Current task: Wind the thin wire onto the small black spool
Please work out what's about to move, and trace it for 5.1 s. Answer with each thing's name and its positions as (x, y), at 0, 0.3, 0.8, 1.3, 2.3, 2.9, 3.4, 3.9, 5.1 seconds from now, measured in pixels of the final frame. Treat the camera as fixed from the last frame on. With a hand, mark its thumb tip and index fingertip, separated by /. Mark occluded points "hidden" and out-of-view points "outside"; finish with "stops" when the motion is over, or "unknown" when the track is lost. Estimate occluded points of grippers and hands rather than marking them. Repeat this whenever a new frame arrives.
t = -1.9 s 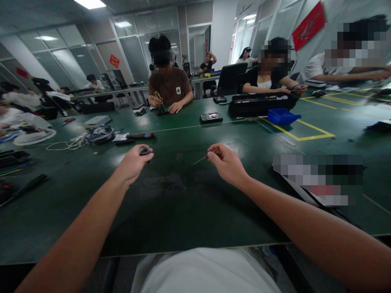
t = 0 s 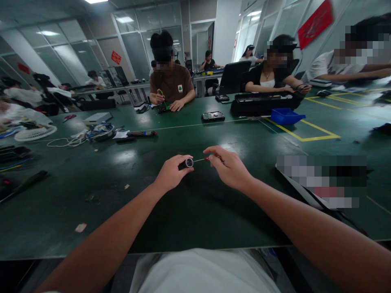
right hand: (209, 155)/(203, 154) (209, 155)/(206, 149) (214, 144)/(213, 150) (208, 151)/(209, 157) (207, 158)/(201, 157) (206, 158)/(201, 156) (207, 158)/(202, 157) (207, 154)/(207, 154) (210, 152)/(208, 155)

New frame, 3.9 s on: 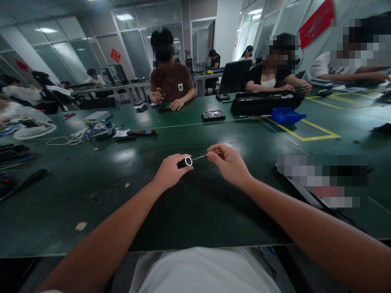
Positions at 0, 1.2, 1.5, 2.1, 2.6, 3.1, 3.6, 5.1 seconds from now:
right hand: (208, 153)/(207, 153) (210, 151)/(209, 154) (208, 151)/(207, 155) (207, 156)/(204, 158) (210, 153)/(204, 152) (213, 146)/(211, 152) (212, 148)/(211, 152) (211, 151)/(209, 154)

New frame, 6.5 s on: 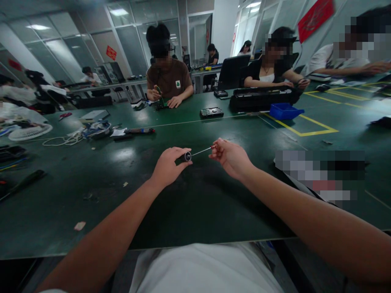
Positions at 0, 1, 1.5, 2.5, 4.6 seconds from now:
left hand: (190, 163)/(191, 151) (190, 166)/(190, 154) (188, 160)/(186, 152) (195, 165)/(190, 164) unknown
right hand: (215, 138)/(214, 144) (212, 144)/(210, 146) (213, 143)/(212, 146) (214, 142)/(212, 147) (209, 146)/(207, 150)

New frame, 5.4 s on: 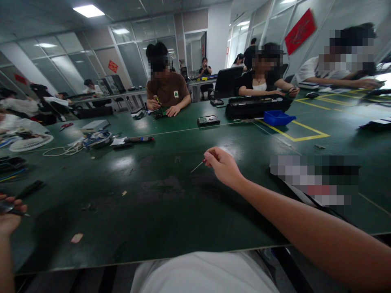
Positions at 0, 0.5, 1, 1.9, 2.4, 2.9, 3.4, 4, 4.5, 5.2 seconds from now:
small black cylindrical spool with silver rim: hidden (27, 195) (141, 159) (183, 168) stops
right hand: (205, 154)/(205, 158) (205, 153)/(204, 158) (202, 156)/(202, 160) (204, 155)/(202, 156) (202, 153)/(208, 163) (205, 150)/(210, 163) (201, 163)/(200, 161) (203, 162)/(200, 157) (203, 159)/(203, 155) (206, 152)/(205, 155)

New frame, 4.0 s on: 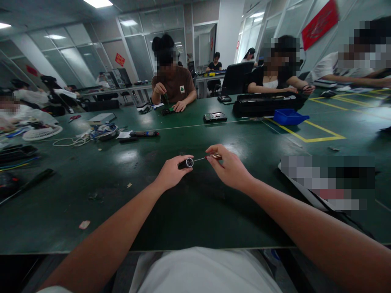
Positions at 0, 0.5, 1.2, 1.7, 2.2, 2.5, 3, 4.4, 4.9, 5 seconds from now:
right hand: (209, 158)/(206, 153) (210, 155)/(209, 151) (213, 148)/(212, 151) (208, 156)/(207, 157) (210, 156)/(204, 149) (210, 154)/(204, 157) (217, 144)/(215, 152) (209, 148)/(212, 159) (207, 156)/(204, 161) (209, 153)/(204, 158)

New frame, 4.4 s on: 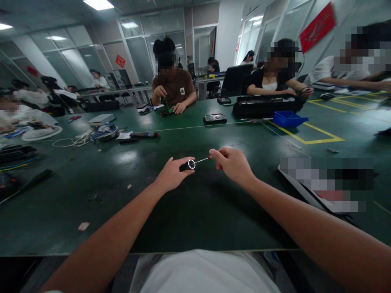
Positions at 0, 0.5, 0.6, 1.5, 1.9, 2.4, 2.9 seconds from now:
right hand: (210, 150)/(213, 161) (207, 158)/(204, 162) (210, 154)/(205, 160) (213, 155)/(208, 151) (216, 147)/(215, 153) (213, 148)/(213, 152) (209, 153)/(210, 157)

